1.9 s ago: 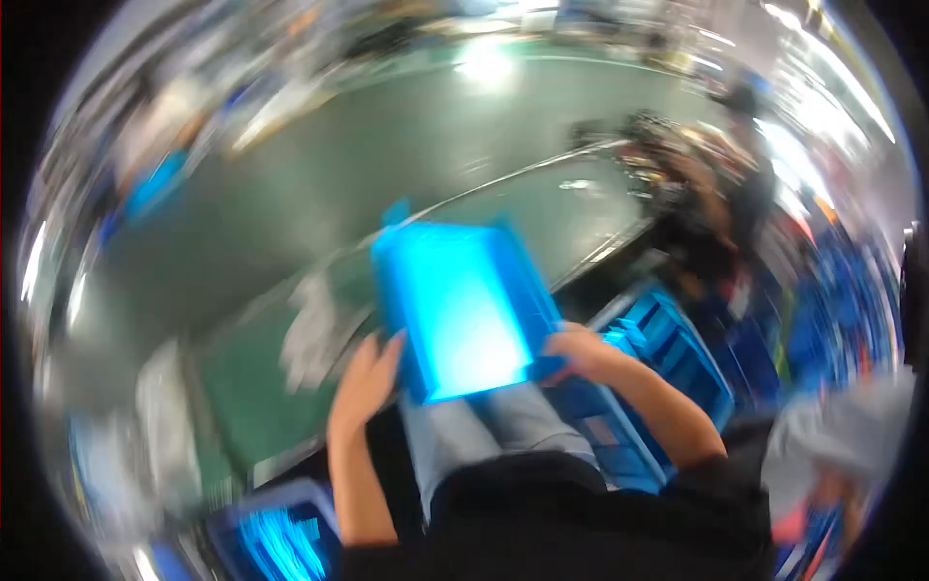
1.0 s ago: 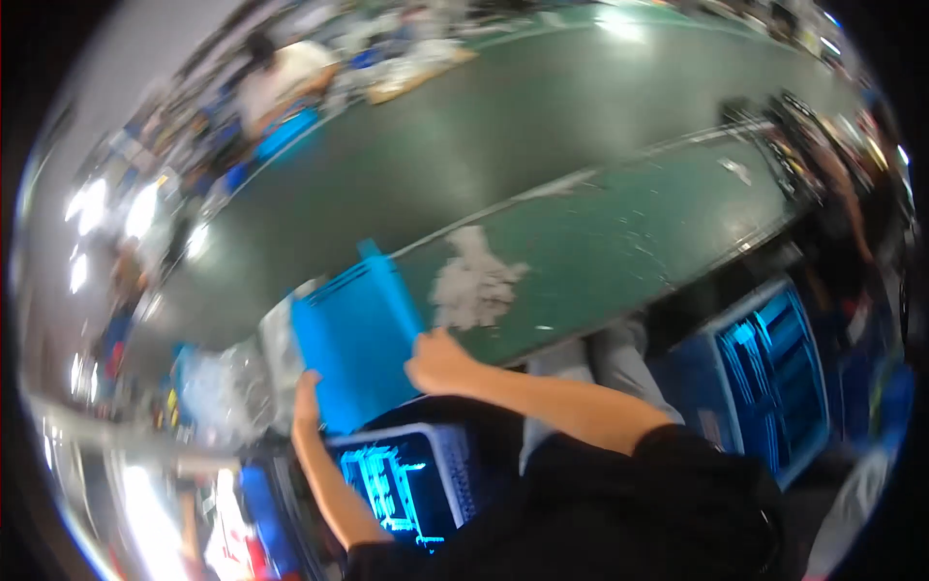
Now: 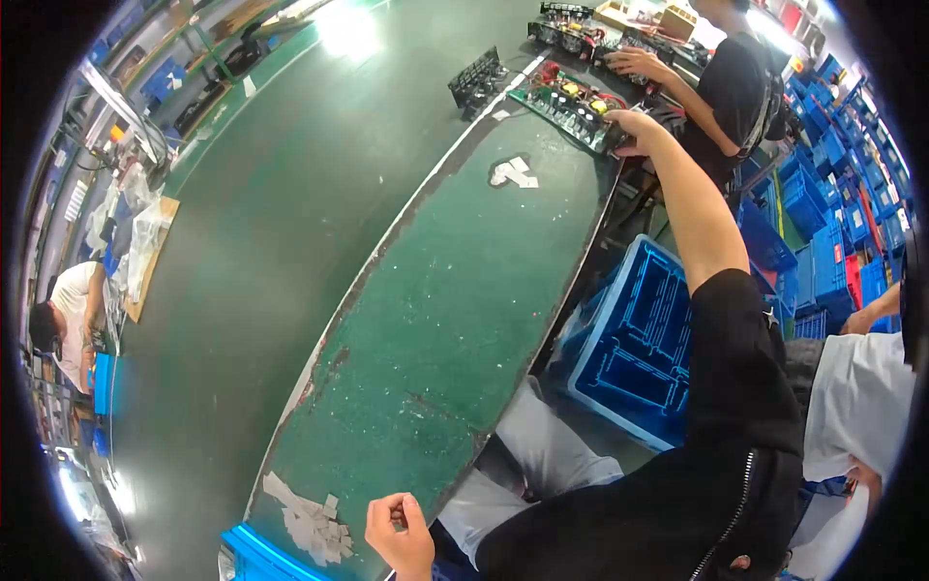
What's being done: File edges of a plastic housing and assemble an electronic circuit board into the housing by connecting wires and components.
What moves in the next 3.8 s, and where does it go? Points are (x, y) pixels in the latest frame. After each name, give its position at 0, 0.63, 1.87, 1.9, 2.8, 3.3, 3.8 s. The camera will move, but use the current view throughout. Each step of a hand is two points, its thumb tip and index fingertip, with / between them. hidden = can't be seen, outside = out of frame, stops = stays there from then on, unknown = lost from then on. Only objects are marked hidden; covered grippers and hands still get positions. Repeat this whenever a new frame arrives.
green circuit board with wired black panels: (569, 110) (589, 138) (441, 359) stops
long grey insulating strip: hidden hidden hidden hidden (315, 557) outside (550, 522)
left hand: (407, 501)/(406, 505) outside/(450, 580) outside outside outside outside (538, 538)/(530, 527)
right hand: (603, 112)/(609, 126) (674, 160)/(667, 155) outside outside (300, 553)/(295, 542) outside (570, 507)/(561, 498)

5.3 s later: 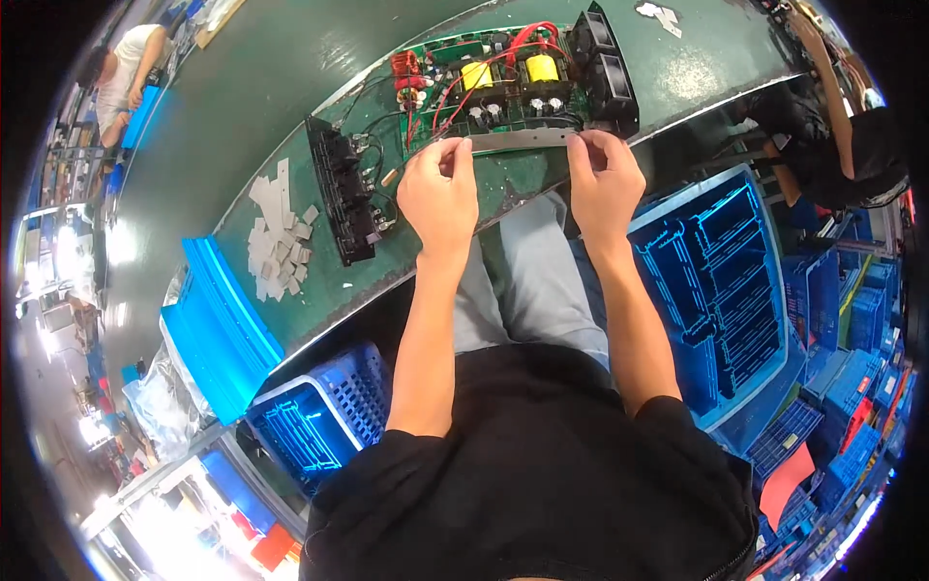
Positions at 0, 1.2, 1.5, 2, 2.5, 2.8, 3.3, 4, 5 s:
long grey insulating strip: (520, 139) (511, 142) (514, 141) (516, 139) (513, 140) (518, 142) (518, 141) (521, 159) (521, 159)
left hand: (468, 142)/(458, 143) (459, 145)/(450, 152) (464, 147)/(453, 152) (469, 145)/(457, 152) (464, 148)/(452, 160) (461, 149)/(450, 163) (464, 144)/(452, 161) (395, 374)/(384, 365) (284, 337)/(273, 334)
right hand: (577, 138)/(585, 135) (533, 138)/(589, 116) (542, 142)/(590, 122) (552, 140)/(596, 118) (546, 134)/(598, 99) (571, 135)/(604, 110) (565, 135)/(594, 112) (295, 362)/(288, 357) (279, 371)/(271, 360)

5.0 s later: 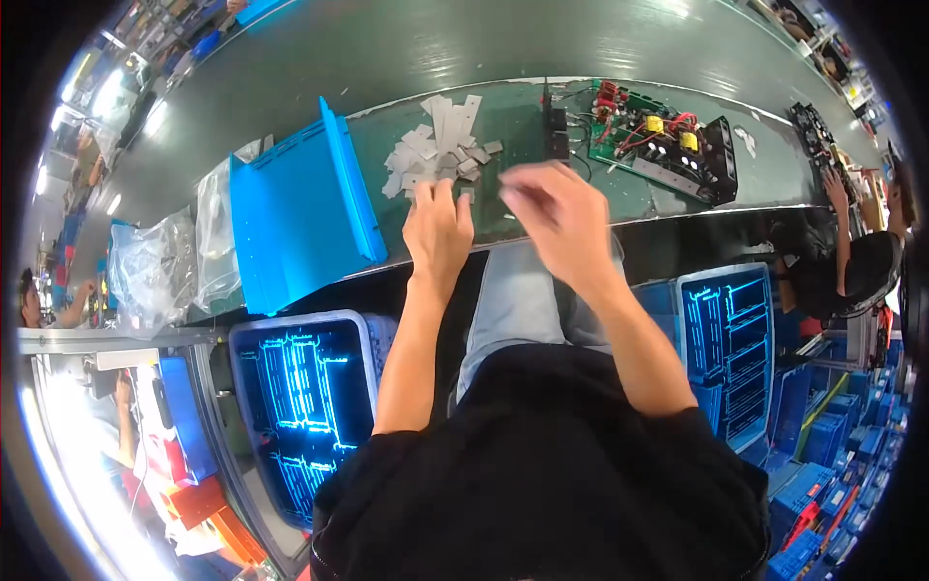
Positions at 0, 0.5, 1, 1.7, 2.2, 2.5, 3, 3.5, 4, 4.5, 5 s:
small grey square pad: hidden hidden hidden hidden hidden hidden hidden (469, 136) (522, 110) (642, 108) (645, 73)
left hand: (464, 196)/(454, 187) (454, 409)/(448, 410) (424, 463)/(442, 459) (415, 375)/(430, 380) (484, 249)/(494, 264) (524, 137)/(511, 128) (504, 118)/(498, 116) (491, 122)/(486, 128) (513, 90)/(516, 96) (623, 103)/(619, 100) (529, 133)/(525, 121)
right hand: (521, 196)/(519, 180) (632, 306)/(631, 306) (626, 345)/(618, 344) (550, 243)/(549, 234) (709, 245)/(706, 238) (743, 201)/(741, 194) (649, 51)/(647, 51) (637, 63)/(634, 63) (563, 89)/(561, 74) (668, 92)/(663, 83) (658, 65)/(653, 66)

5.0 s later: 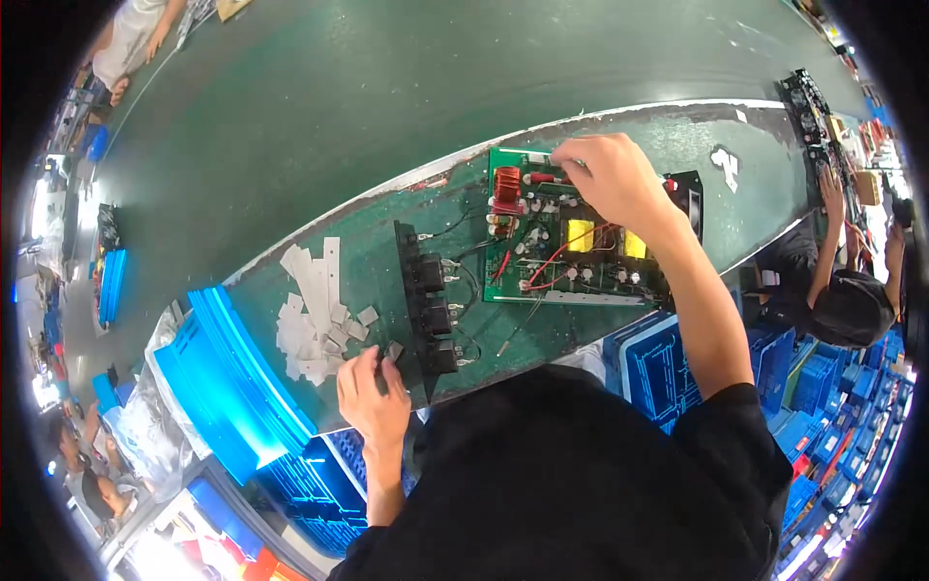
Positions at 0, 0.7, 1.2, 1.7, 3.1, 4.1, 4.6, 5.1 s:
small grey square pad: (393, 350) (404, 358) (395, 364) (503, 393) (564, 167) (570, 161) stops
small grey square pad: hidden hidden hidden hidden hidden (488, 415) (630, 144) (581, 176)
left hand: (384, 361)/(375, 349) (393, 375)/(386, 374) (397, 388)/(390, 388) (484, 418)/(484, 411) (357, 392)/(338, 386) (482, 412)/(476, 417) (375, 335)/(359, 327) (342, 369)/(333, 366)
right hand: (573, 162)/(566, 159) (527, 304)/(511, 286) (465, 444)/(446, 444) (548, 405)/(543, 395) (588, 194)/(568, 180) (527, 438)/(508, 425) (644, 148)/(637, 138) (612, 184)/(594, 176)

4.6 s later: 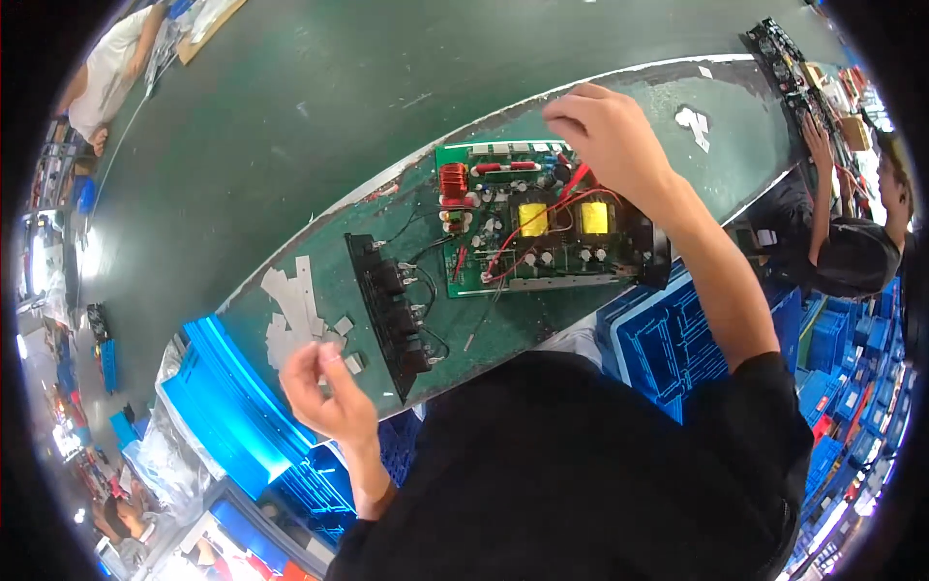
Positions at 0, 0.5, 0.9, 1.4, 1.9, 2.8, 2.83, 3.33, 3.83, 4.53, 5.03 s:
long grey insulating strip: hidden hidden hidden hidden (415, 475) (579, 127) (580, 127) (579, 126) (582, 123) (582, 124) (573, 125)
small grey square pad: (549, 122) (511, 165) hidden hidden hidden hidden hidden hidden hidden hidden hidden
left hand: (331, 353)/(317, 348) (323, 386)/(315, 384) (310, 422)/(284, 420) (297, 425)/(287, 419) (410, 471)/(404, 465) (549, 131)/(556, 126) (550, 132)/(558, 126) (548, 139)/(560, 126) (551, 139)/(566, 126) (552, 147)/(570, 128) (562, 162)/(572, 144)
right hand: (563, 123)/(556, 114) (543, 168)/(525, 163) (531, 224)/(526, 208) (450, 439)/(442, 432) (447, 474)/(424, 470) (611, 127)/(614, 129) (612, 128)/(615, 130) (619, 127)/(613, 130) (622, 119)/(608, 116) (625, 125)/(599, 120) (628, 140)/(600, 132)

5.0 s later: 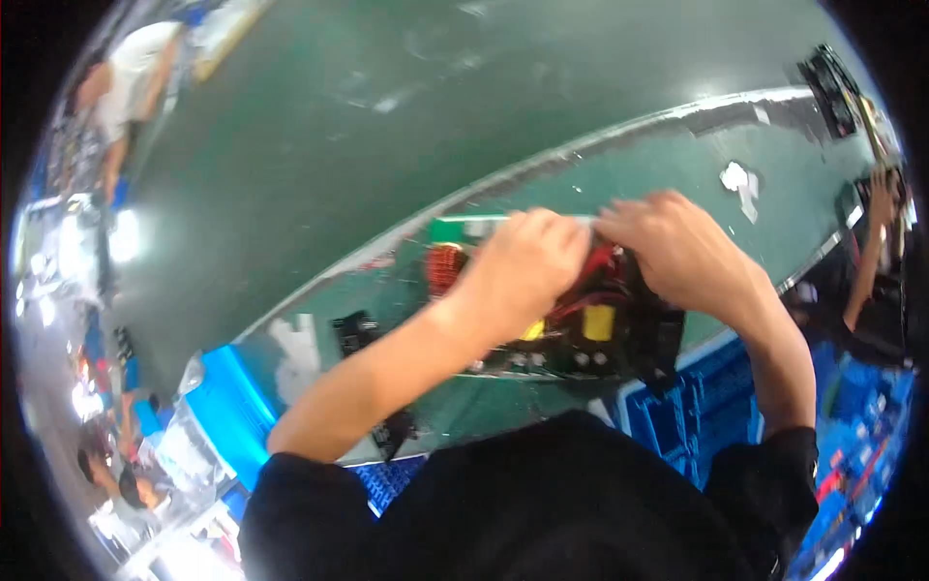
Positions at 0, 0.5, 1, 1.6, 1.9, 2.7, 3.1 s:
blue plastic housing: (232, 414) (232, 414) (275, 435) (271, 447) (215, 460) (521, 298) (530, 307)
green circuit board with wired black panels: (559, 302) (559, 302) (582, 334) (572, 306) (609, 327) (805, 467) (802, 447)
long grey insulating strip: (564, 379) (564, 379) (564, 379) (564, 379) (598, 394) (772, 481) (766, 462)
left hand: (565, 269)/(579, 250) (359, 483)/(331, 476) (256, 485)/(254, 486) (247, 494)/(256, 487) (216, 526)/(225, 516) (457, 388)/(470, 362) (479, 394)/(421, 375)
right hand: (650, 248)/(619, 231) (710, 345)/(723, 306) (646, 433)/(643, 409) (680, 395)/(678, 398) (695, 433)/(676, 412) (783, 544)/(791, 518) (781, 541)/(782, 522)

